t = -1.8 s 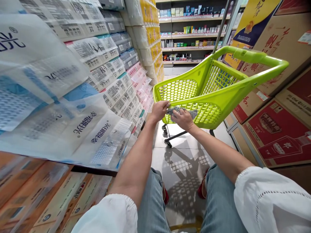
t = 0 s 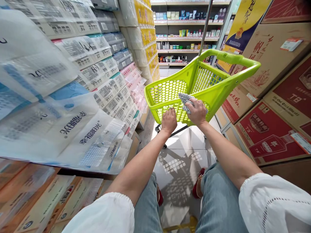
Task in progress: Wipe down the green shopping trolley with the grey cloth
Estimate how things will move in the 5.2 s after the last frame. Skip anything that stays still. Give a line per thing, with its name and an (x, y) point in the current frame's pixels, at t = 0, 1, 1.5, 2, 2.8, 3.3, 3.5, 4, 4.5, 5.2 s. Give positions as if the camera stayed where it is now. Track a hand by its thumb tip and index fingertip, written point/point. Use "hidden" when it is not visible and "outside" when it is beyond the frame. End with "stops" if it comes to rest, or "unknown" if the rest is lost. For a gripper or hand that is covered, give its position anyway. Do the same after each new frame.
green shopping trolley: (190, 92) (183, 94) stops
grey striped cloth: (188, 102) (175, 108) (173, 120) (171, 108) (172, 110) (176, 108) (178, 107) (179, 108) (178, 90) (179, 96)
left hand: (174, 117)/(174, 108) (162, 116)/(164, 110) (160, 114)/(162, 111) (161, 114)/(161, 113) (161, 113)/(161, 112) (163, 112)/(165, 111) (168, 104)/(170, 98) (167, 98)/(168, 101) stops
right hand: (188, 109)/(186, 104) (176, 115)/(170, 111) (168, 123)/(165, 122) (167, 113)/(164, 111) (169, 115)/(166, 113) (176, 112)/(172, 109) (177, 110)/(173, 107) (172, 113)/(170, 111) (177, 99)/(173, 93) (177, 100)/(174, 94)

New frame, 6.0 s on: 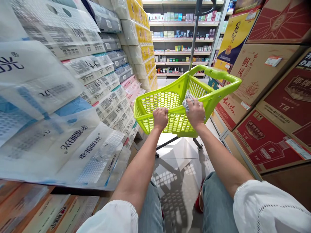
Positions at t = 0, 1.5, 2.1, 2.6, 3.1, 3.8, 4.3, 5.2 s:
green shopping trolley: (180, 106) (174, 106) (177, 106) (177, 106) (176, 106) (175, 106) (176, 106) (174, 108)
grey striped cloth: (190, 101) (178, 107) (182, 113) (197, 112) (199, 113) (197, 113) (192, 100) (205, 99)
left hand: (167, 111)/(168, 114) (171, 108)/(173, 111) (173, 108)/(175, 111) (173, 107)/(175, 111) (172, 107)/(174, 111) (174, 106)/(174, 111) (183, 104)/(183, 109) (183, 105)/(183, 110)
right hand: (187, 108)/(186, 101) (176, 113)/(174, 107) (178, 117)/(175, 112) (192, 113)/(190, 109) (193, 113)/(192, 110) (192, 115)/(192, 110) (188, 107)/(186, 100) (200, 104)/(202, 96)

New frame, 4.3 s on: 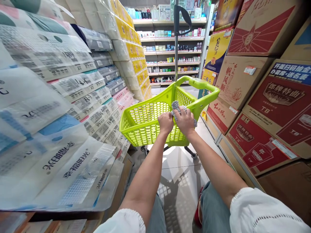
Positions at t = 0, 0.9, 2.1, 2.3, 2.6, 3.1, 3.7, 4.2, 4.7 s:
grey striped cloth: (180, 110) (192, 108) (185, 125) (186, 117) (186, 126) (186, 124) (187, 128) (187, 106) (195, 104)
left hand: (172, 114)/(173, 118) (171, 115)/(172, 119) (177, 112)/(177, 117) (177, 113)/(177, 117) (177, 113)/(177, 118) (177, 112)/(177, 117) (177, 112)/(177, 117) (180, 112)/(181, 114) (180, 111)/(181, 116)
right hand: (176, 116)/(174, 110) (188, 113)/(189, 105) (182, 125)/(183, 123) (184, 121)/(184, 117) (183, 125)/(182, 123) (184, 123)/(183, 121) (182, 127)/(182, 123) (181, 111)/(180, 106) (190, 107)/(190, 103)

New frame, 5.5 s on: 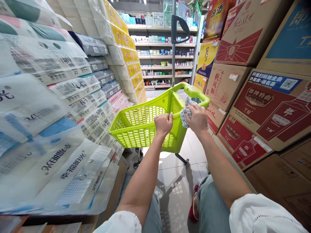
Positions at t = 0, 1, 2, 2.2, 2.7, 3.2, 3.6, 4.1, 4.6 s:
grey striped cloth: (190, 111) (188, 114) (183, 126) (187, 111) (185, 116) (188, 116) (193, 103) (207, 101) (207, 101)
left hand: (173, 114)/(172, 119) (179, 111)/(178, 116) (178, 109)/(178, 114) (179, 110)/(178, 115) (179, 109)/(178, 115) (179, 109)/(178, 115) (185, 104)/(184, 109) (190, 104)/(188, 110) (190, 104)/(188, 111)
right hand: (188, 113)/(187, 107) (184, 119)/(185, 111) (181, 127)/(179, 122) (183, 116)/(185, 109) (182, 121)/(182, 114) (185, 121)/(186, 114) (188, 109)/(187, 102) (203, 103)/(204, 96) (206, 101)/(205, 96)

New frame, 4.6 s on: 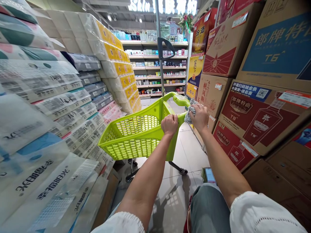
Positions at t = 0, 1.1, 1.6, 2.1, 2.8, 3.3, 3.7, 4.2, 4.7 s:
green shopping trolley: (147, 130) (152, 126) (154, 124) (152, 125) (144, 128) (142, 129) (142, 128) (142, 130) (143, 130)
grey striped cloth: (192, 112) (183, 122) (183, 119) (177, 117) (161, 123) (162, 124) (167, 119) (154, 126) (152, 115)
left hand: (176, 115)/(176, 121) (170, 117)/(171, 122) (176, 114)/(177, 120) (163, 116)/(163, 125) (155, 119)/(154, 127) (153, 120)/(150, 128) (150, 121)/(147, 128) (137, 123)/(133, 131) (151, 121)/(150, 124)
right hand: (190, 112)/(190, 107) (182, 120)/(181, 115) (180, 116)/(178, 112) (175, 116)/(173, 112) (161, 121)/(158, 117) (161, 120)/(159, 116) (165, 117)/(163, 113) (149, 126)/(150, 119) (149, 115)/(150, 111)

